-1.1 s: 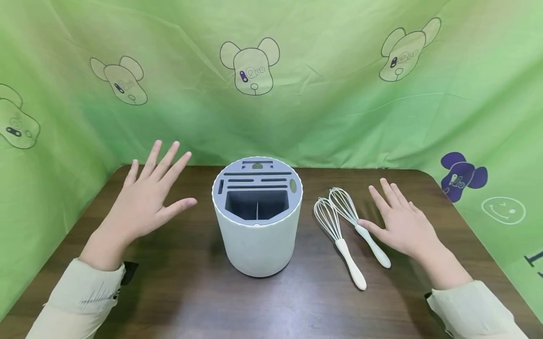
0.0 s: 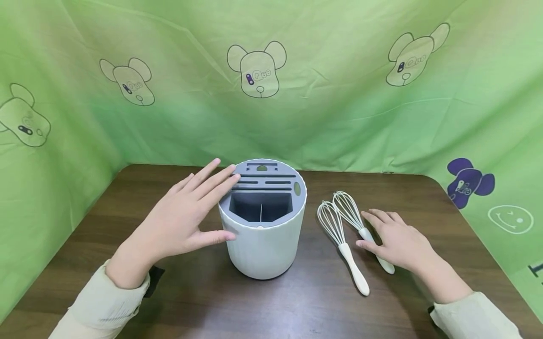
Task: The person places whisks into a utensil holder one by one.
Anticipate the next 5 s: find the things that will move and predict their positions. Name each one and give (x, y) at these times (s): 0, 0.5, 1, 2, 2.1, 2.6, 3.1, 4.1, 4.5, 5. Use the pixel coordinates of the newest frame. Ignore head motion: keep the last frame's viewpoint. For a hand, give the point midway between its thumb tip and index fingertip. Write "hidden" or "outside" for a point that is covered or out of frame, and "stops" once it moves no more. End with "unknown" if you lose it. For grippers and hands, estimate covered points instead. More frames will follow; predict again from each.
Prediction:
white whisk: (363, 232) (363, 232) (365, 230) (362, 229) (362, 229) (361, 225) (358, 222) (339, 211) (331, 207) (327, 202)
right hand: (373, 227) (373, 232) (375, 234) (375, 235) (375, 235) (373, 230) (370, 225) (351, 215) (342, 211) (338, 205)

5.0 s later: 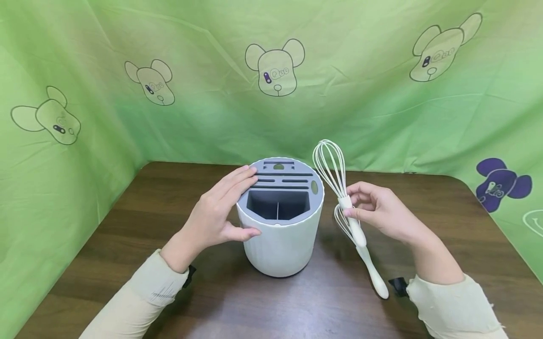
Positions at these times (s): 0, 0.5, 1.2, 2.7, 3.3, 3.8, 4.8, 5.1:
white whisk: (345, 202) (346, 192) (339, 177) (290, 156) (271, 174) (266, 185) (262, 207) (263, 211)
left hand: (274, 204) (275, 201) (290, 200) (292, 204) (292, 207) (286, 213) (290, 203) (288, 207)
right hand: (356, 205) (358, 196) (350, 184) (301, 164) (283, 181) (276, 190) (274, 207) (274, 200)

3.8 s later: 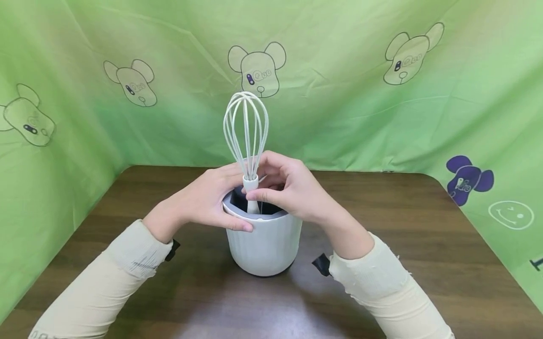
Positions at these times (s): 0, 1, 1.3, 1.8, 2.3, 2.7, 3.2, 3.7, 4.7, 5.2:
white whisk: (251, 183) (248, 204) stops
left hand: (271, 209) (275, 199) (273, 203) (273, 199) stops
right hand: (260, 185) (259, 202) (258, 195) (278, 181) (295, 177) (307, 189) (317, 200) (330, 204) (353, 217) (356, 228)

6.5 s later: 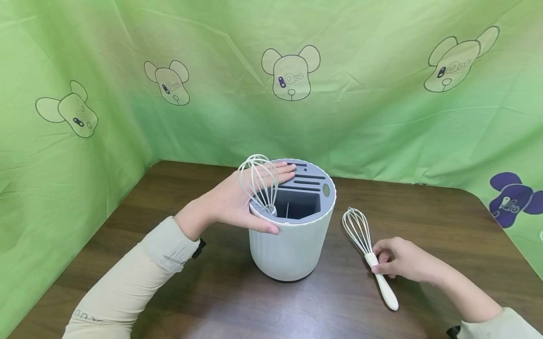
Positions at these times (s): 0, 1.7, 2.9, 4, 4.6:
white whisk: (371, 258) (370, 249) (370, 225) (368, 203) (365, 192)
right hand: (384, 266) (382, 255) (385, 229) (382, 210) (380, 198)

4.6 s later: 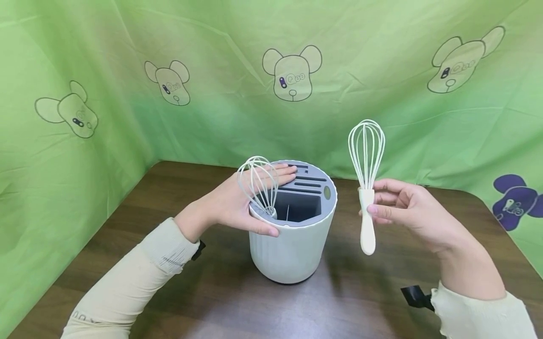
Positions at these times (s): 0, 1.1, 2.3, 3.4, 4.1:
white whisk: (367, 195) (356, 168) (333, 148) (312, 178) (306, 201)
right hand: (382, 201) (370, 176) (342, 156) (324, 183) (323, 190)

